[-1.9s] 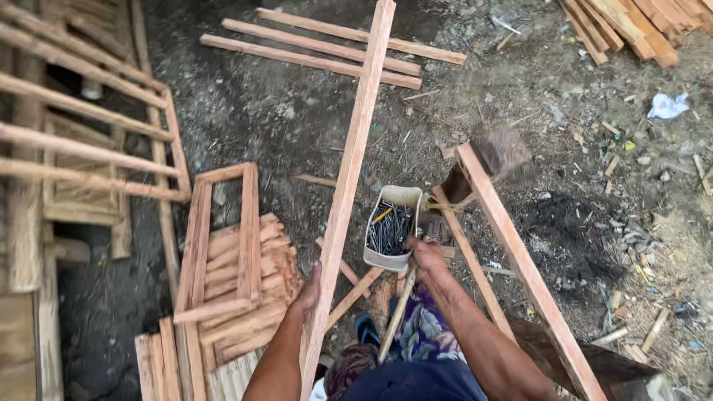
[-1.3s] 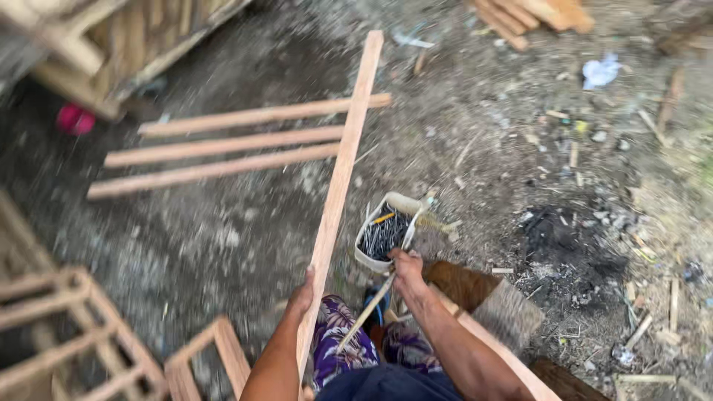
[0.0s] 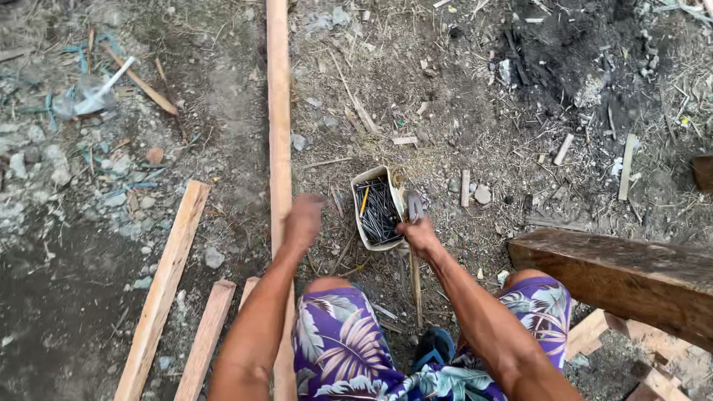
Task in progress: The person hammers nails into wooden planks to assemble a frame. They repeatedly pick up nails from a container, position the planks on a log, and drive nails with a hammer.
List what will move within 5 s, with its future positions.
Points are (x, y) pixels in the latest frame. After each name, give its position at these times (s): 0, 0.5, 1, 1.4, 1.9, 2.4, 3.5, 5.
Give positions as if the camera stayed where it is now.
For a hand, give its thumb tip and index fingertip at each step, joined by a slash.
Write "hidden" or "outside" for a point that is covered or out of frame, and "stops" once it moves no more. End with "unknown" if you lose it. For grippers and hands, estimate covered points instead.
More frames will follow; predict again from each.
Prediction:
plastic container of nails: (378, 209) (314, 157) stops
claw hammer: (416, 247) (454, 255) (455, 263) (532, 154) outside outside outside outside
handful of nails: hidden hidden (341, 233) (344, 247) outside outside outside outside
left hand: (315, 207)/(317, 203) (400, 241)/(400, 242) (347, 238)/(339, 233) (354, 242)/(328, 197) outside outside outside outside
right hand: (395, 229)/(400, 220) (432, 231)/(434, 221) (420, 214)/(422, 214) (514, 150)/(507, 169) outside outside outside outside

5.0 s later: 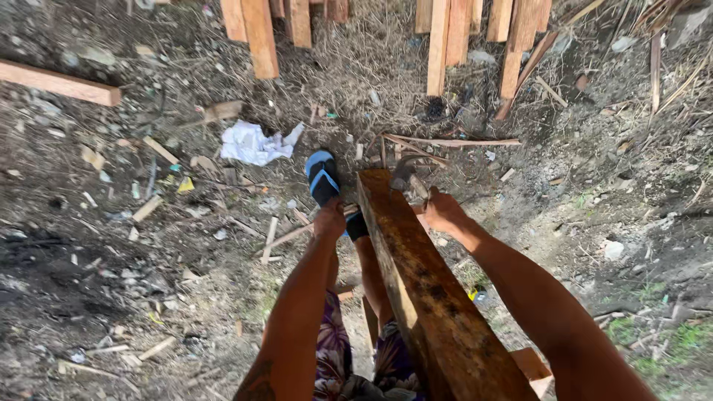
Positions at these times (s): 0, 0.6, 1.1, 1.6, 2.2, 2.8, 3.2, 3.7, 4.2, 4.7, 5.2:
long wooden plank: (56, 82) (56, 82) (56, 82) (56, 82) (56, 82) (56, 82) (56, 82) (56, 82) (56, 82) outside outside
claw hammer: (419, 187) (334, 207) (213, 245) (42, 234) outside outside outside outside outside stops
handful of nails: (340, 207) (246, 224) (105, 272) outside hidden hidden hidden outside outside outside outside
left hand: (344, 205)/(343, 198) (253, 226)/(254, 215) (124, 350)/(121, 341) outside outside outside outside outside outside outside outside
right hand: (432, 197)/(430, 188) (309, 213)/(320, 197) (169, 272)/(188, 249) outside/(29, 241) outside outside outside outside outside outside outside

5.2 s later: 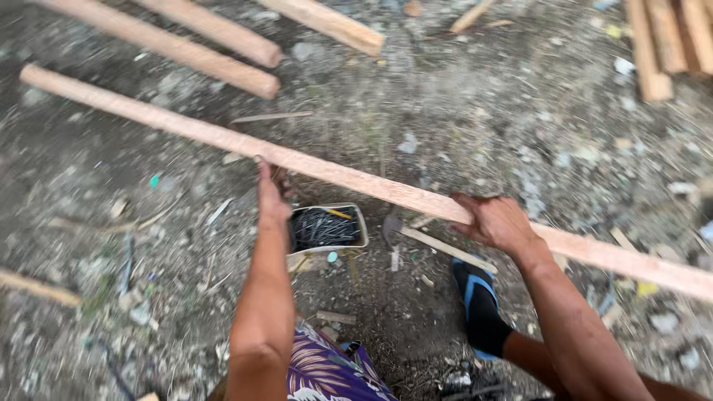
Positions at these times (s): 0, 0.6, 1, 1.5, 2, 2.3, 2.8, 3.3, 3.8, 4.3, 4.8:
long wooden plank: (373, 187) (402, 212) (390, 255) (461, 271) (505, 290) (482, 297) (474, 296) (468, 304) (486, 305) (474, 312) (443, 338)
claw hammer: (432, 242) (432, 242) (432, 242) (432, 242) (456, 264) (429, 269) (540, 353) (373, 355) (379, 357) (382, 371) (354, 386)
handful of nails: (283, 187) hidden hidden hidden hidden hidden hidden hidden outside outside outside
left hand: (261, 161)/(277, 166) (374, 223)/(371, 233) (316, 303)/(311, 247) (383, 331)/(383, 289) (472, 318)/(460, 289) (470, 322)/(460, 293) (460, 321)/(446, 301) (468, 325)/(467, 309) outside outside outside
right hand: (447, 227)/(451, 191) (446, 223)/(438, 219) (436, 245)/(435, 243) (586, 266)/(576, 264) (457, 262)/(465, 244) (402, 288)/(403, 262) (527, 349)/(518, 327) (386, 354)/(373, 332) (390, 346)/(375, 325) (401, 355)/(390, 326) (379, 374)/(377, 340)

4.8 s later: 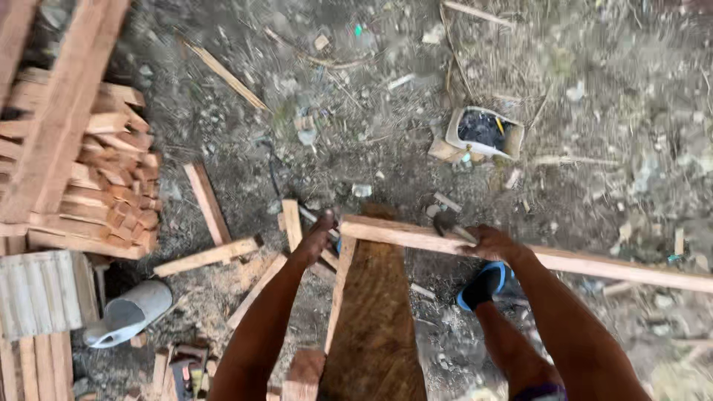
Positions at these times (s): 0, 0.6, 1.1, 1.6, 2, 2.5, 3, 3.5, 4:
long wooden plank: (535, 257) (530, 266) outside stops
claw hammer: (466, 235) (471, 240) (488, 315) outside outside outside outside outside outside
handful of nails: (333, 233) (344, 198) (394, 134) (595, 316) hidden hidden hidden hidden hidden
left hand: (332, 210)/(336, 206) (356, 198)/(347, 181) (403, 148)/(398, 129) (612, 320)/(582, 308) (681, 370)/(660, 358) outside outside outside outside
right hand: (458, 243)/(463, 221) (455, 245)/(462, 234) (457, 310)/(461, 299) (553, 397)/(547, 392) outside outside outside outside outside

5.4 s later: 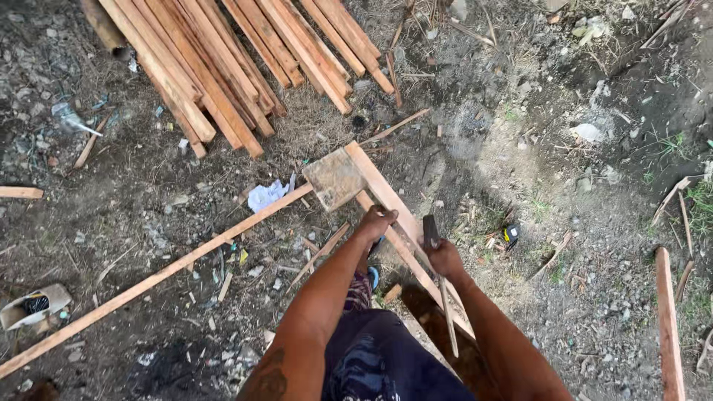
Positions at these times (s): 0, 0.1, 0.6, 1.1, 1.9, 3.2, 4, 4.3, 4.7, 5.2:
long wooden plank: (156, 278) (156, 278) (156, 278) (156, 278) (156, 278) (92, 335) (117, 332) (105, 333) (106, 324) (93, 331)
claw hammer: (441, 278) (450, 268) (368, 233) (168, 348) (88, 336) (60, 351) (62, 359) (49, 351) (70, 364) (80, 356)
left hand: (396, 211)/(388, 211) (372, 235)/(369, 230) (272, 309)/(278, 307) outside/(168, 396) (59, 397)/(66, 388) (24, 374)/(35, 375) (40, 378)/(55, 372) (68, 372)/(83, 366) (71, 383)/(57, 384) outside
right hand: (420, 236)/(429, 242) (427, 233)/(436, 243) (366, 243)/(370, 235) (174, 349)/(161, 346) (79, 352)/(93, 334) (47, 364)/(69, 353) (52, 369)/(76, 360) (39, 366)/(63, 350) (64, 380)/(77, 358) (70, 377)/(88, 361)

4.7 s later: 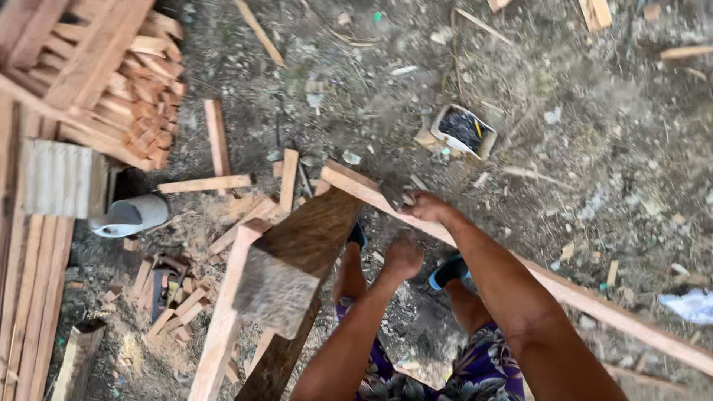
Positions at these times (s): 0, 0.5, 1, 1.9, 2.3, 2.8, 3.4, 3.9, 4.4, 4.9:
long wooden plank: (518, 265) (526, 262) (515, 266) (516, 275) (508, 272) (509, 281) (508, 272) (508, 276) (533, 274) (519, 263)
claw hammer: (407, 199) (420, 205) (405, 202) (400, 208) (379, 170) (352, 133) (368, 119) (364, 113) (368, 176) (376, 184)
handful of nails: hidden (262, 121) (302, 155) (316, 137) (313, 145) hidden hidden hidden hidden hidden
left hand: (424, 251)/(410, 229) (270, 114)/(274, 94) (304, 147)/(308, 143) (314, 140)/(317, 145) (310, 146)/(313, 141) (310, 156)/(314, 158) (311, 161)/(315, 164) (306, 159)/(311, 158) (318, 170)/(324, 174) (310, 175)/(316, 163)
right hand: (398, 215)/(406, 193) (398, 213)/(404, 203) (390, 207)/(400, 198) (372, 198)/(382, 193) (363, 173)/(372, 172) (355, 113)/(357, 109) (357, 118)/(358, 119) (357, 109)/(359, 113) (362, 162)/(370, 163) (364, 172)/(373, 177)

